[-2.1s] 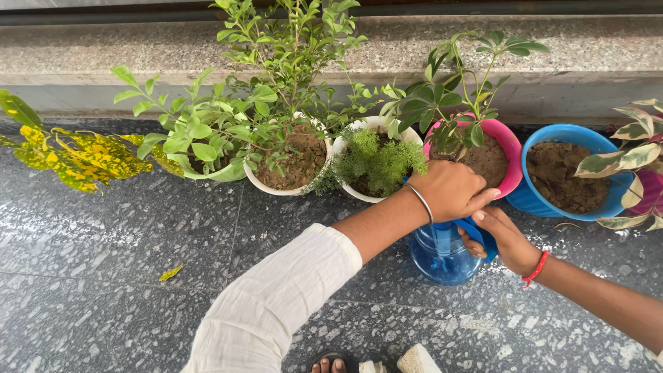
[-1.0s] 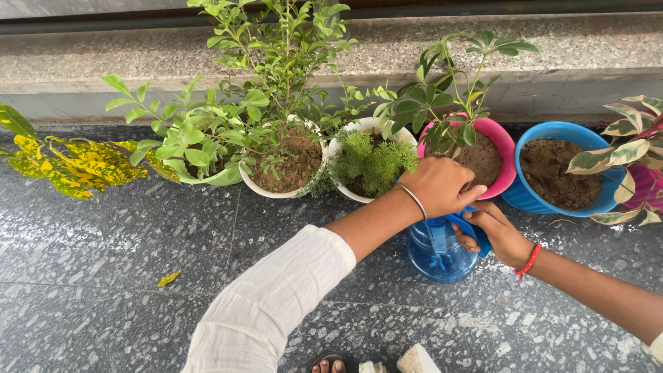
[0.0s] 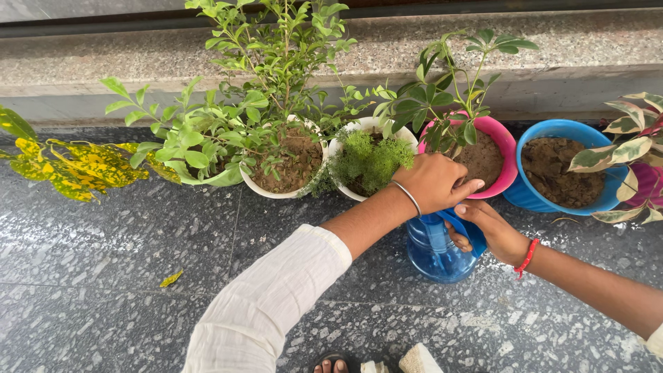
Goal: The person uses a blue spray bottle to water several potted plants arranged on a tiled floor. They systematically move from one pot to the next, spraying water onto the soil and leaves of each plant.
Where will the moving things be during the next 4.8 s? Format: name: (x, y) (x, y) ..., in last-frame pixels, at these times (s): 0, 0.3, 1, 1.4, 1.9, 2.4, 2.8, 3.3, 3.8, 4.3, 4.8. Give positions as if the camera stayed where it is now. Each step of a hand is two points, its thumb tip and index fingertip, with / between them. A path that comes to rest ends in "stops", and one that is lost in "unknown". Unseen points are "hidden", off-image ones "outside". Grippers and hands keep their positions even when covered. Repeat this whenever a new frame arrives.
blue pump spray bottle: (441, 236) (441, 237) (440, 239) (440, 241) (435, 243) (336, 258) (313, 240) (314, 226) (320, 230) (320, 225) (326, 231)
left hand: (480, 187)/(449, 189) (479, 187)/(450, 189) (479, 192)/(453, 189) (482, 195)/(456, 192) (425, 218)/(407, 221) (319, 211)/(342, 228) (297, 195)/(316, 209) (305, 199)/(321, 195) (314, 194)/(331, 217) (314, 197)/(330, 211) (327, 205)/(342, 235)
right hand: (459, 207)/(450, 226) (456, 211)/(450, 226) (457, 216)/(452, 231) (461, 214)/(449, 236) (471, 222)/(436, 241) (347, 283)/(336, 248) (301, 252)/(258, 207) (332, 248)/(287, 209) (339, 250)/(294, 214) (343, 239)/(317, 184) (343, 229)/(323, 196)

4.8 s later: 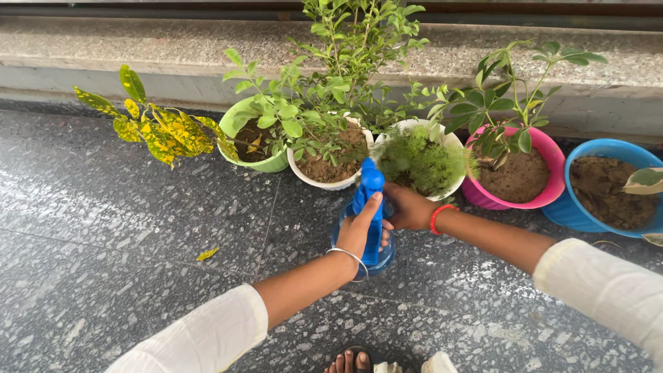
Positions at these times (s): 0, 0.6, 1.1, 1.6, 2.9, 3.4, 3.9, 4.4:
blue pump spray bottle: (368, 224) (357, 221) (364, 218) (365, 210) (360, 210) stops
left hand: (376, 197)/(385, 229) (349, 188)/(364, 215) (361, 191)/(374, 216) (361, 174)/(374, 196) (354, 167)/(372, 191) (357, 177)/(370, 202) (360, 188)/(371, 206) (357, 185)/(371, 205)
right hand: (383, 224)/(367, 190) (364, 214)/(348, 180) (369, 214)/(355, 180) (372, 198)/(358, 174) (374, 195)/(358, 169) (368, 203)/(354, 173) (372, 204)/(356, 172) (374, 206)/(359, 171)

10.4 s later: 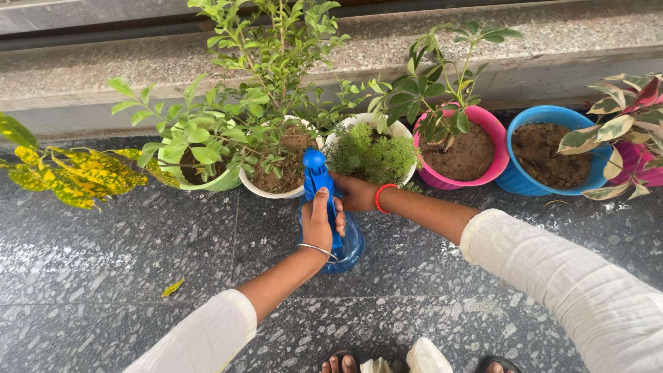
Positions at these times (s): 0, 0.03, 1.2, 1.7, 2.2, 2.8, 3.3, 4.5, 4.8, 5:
blue pump spray bottle: (327, 216) (327, 216) (539, 234) (537, 225) (526, 239) (621, 227) (558, 236) (420, 213) stops
left hand: (321, 188)/(337, 209) (322, 189)/(337, 209) (553, 227)/(547, 251) (525, 225)/(518, 251) (526, 215)/(522, 246) (575, 224)/(560, 251) (540, 196)/(542, 226) (432, 188)/(441, 207) (455, 220)/(453, 217) (451, 212)/(451, 206)
right hand: (331, 207)/(314, 176) (332, 207)/(315, 176) (572, 207)/(578, 181) outside (558, 200)/(559, 165) outside (590, 192)/(595, 152) (447, 175)/(437, 205) (436, 177)/(433, 205) (432, 176)/(442, 199)

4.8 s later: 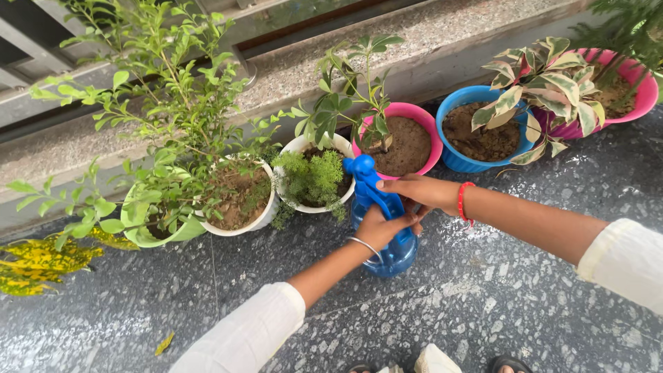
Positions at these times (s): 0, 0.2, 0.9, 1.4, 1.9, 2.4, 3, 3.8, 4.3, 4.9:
left hand: (414, 217)/(413, 213) (408, 210)/(408, 204) (414, 204)/(414, 199) (414, 201)/(416, 195) (415, 201)/(415, 199) (412, 201)/(412, 199) stops
right hand: (380, 184)/(389, 208) (378, 183)/(394, 201) (384, 174)/(392, 199) (386, 168)/(388, 192) (385, 158)/(381, 192) (378, 173)/(387, 196) (374, 175)/(385, 199) (371, 165)/(375, 196) (372, 164)/(377, 194) (375, 166)/(381, 196)

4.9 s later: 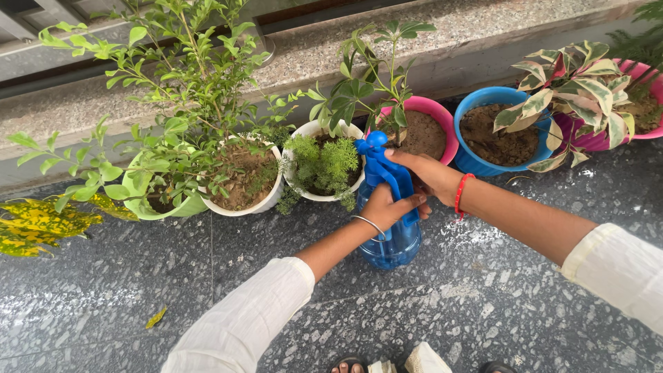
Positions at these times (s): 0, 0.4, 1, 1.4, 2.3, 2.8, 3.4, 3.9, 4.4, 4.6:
blue pump spray bottle: (386, 205) (386, 205) (388, 206) (389, 207) (407, 237) (327, 266) (278, 260) (184, 250) (176, 244) (177, 240)
left hand: (421, 197)/(422, 195) (420, 197)/(420, 194) (424, 201)/(424, 198) (427, 202)/(427, 200) (360, 227)/(342, 200) (311, 224)/(300, 195) (259, 223)/(224, 178) (170, 251)/(134, 234) (202, 248)/(144, 230) (194, 239)/(142, 232)
right hand: (390, 154)/(392, 186) (389, 165)/(392, 186) (393, 166)/(394, 188) (395, 161)/(395, 190) (416, 211)/(414, 232) (349, 236)/(348, 252) (287, 222)/(290, 241) (204, 228)/(201, 235) (161, 222)/(175, 240) (173, 226)/(184, 242)

